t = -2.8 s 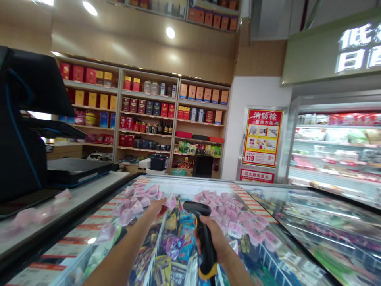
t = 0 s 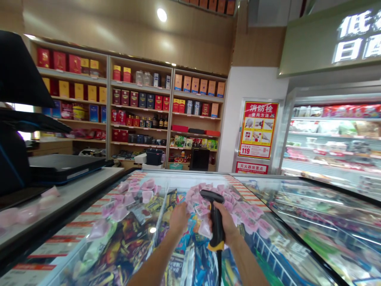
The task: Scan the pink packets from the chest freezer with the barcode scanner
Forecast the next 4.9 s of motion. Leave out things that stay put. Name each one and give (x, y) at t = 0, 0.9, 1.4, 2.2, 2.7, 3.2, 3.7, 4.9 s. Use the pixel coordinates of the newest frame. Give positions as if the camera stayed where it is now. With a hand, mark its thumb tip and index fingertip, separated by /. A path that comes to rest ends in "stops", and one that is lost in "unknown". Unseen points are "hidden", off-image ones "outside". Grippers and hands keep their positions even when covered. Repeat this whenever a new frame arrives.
black and yellow barcode scanner: (215, 218) (206, 226) (195, 237) (215, 221) (198, 229) (190, 233) (195, 238) (208, 224)
small pink packet: hidden hidden (165, 200) (194, 208) hidden hidden hidden hidden
small pink packet: hidden hidden hidden hidden hidden (149, 205) (162, 204) (183, 209)
right hand: (214, 202)/(210, 209) (203, 207)/(198, 215) (191, 214)/(185, 221) (212, 202)/(210, 211) (195, 208)/(192, 217) (185, 214)/(183, 225) (190, 216)/(186, 227) (205, 206)/(202, 214)

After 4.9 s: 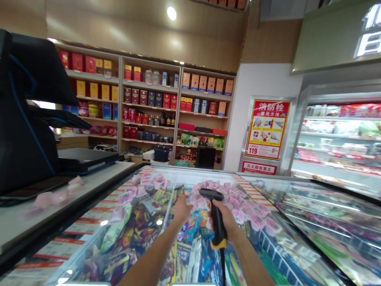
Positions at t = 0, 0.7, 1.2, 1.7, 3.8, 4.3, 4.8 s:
black and yellow barcode scanner: (216, 217) (202, 224) (203, 231) (217, 217) (197, 229) (213, 215) (213, 215)
small pink packet: hidden (140, 202) (166, 198) (175, 203) hidden hidden hidden
left hand: (187, 205)/(187, 198) (142, 194)/(141, 196) (165, 190)/(167, 192) (175, 196)/(174, 197) (169, 190)/(170, 190) (172, 196)/(169, 194) unknown
right hand: (213, 200)/(210, 207) (198, 205)/(194, 212) (198, 210)/(193, 218) (214, 198)/(210, 205) (192, 208)/(188, 216) (209, 199)/(206, 205) (210, 197)/(208, 204)

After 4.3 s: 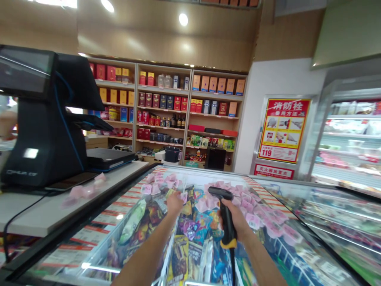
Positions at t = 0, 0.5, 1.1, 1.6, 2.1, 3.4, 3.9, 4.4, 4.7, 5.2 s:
black and yellow barcode scanner: (226, 216) (226, 217) (225, 216) (217, 224) (229, 212) (215, 217) (238, 211) (257, 211) (238, 208) (215, 210)
small pink packet: hidden hidden (171, 178) (186, 195) (197, 192) hidden hidden hidden hidden hidden
small pink packet: hidden hidden hidden hidden hidden (186, 191) (195, 190) hidden hidden hidden
right hand: (222, 200)/(219, 206) (223, 199)/(220, 205) (221, 200)/(219, 206) (213, 204)/(209, 211) (226, 195)/(223, 201) (211, 198)/(208, 205) (236, 194)/(232, 202) (254, 196)/(252, 202) (235, 193)/(233, 200) (211, 193)/(209, 199)

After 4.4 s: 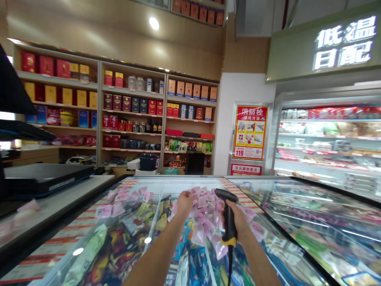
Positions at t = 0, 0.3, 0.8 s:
black and yellow barcode scanner: (229, 216) (211, 217) (186, 224)
right hand: (226, 200)/(224, 207) (207, 201)/(205, 208) (182, 206)/(180, 212)

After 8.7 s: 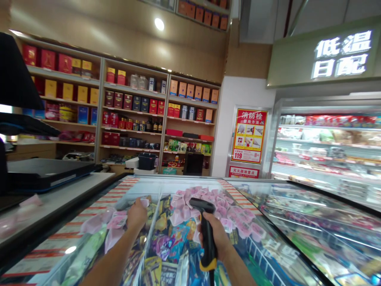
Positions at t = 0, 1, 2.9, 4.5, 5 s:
black and yellow barcode scanner: (207, 232) (197, 230) (199, 234) (194, 237) (197, 238)
right hand: (206, 210)/(202, 217) (195, 208)/(190, 217) (197, 212)/(192, 221) (192, 215)/(186, 226) (195, 216)/(189, 226)

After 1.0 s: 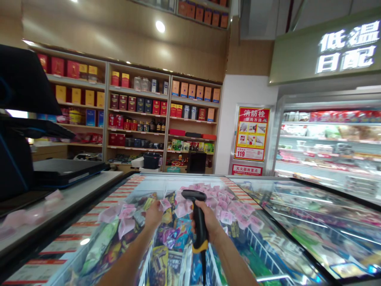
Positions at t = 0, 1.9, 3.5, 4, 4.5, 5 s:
black and yellow barcode scanner: (198, 220) (200, 224) (196, 226) (199, 227) (185, 233) (184, 232)
small pink packet: (126, 227) (126, 227) (126, 227) (126, 227) (133, 218) (139, 210)
right hand: (196, 201)/(191, 209) (198, 205)/(194, 213) (193, 207)/(189, 217) (196, 208)/(191, 217) (182, 212)/(177, 222) (181, 212)/(177, 222)

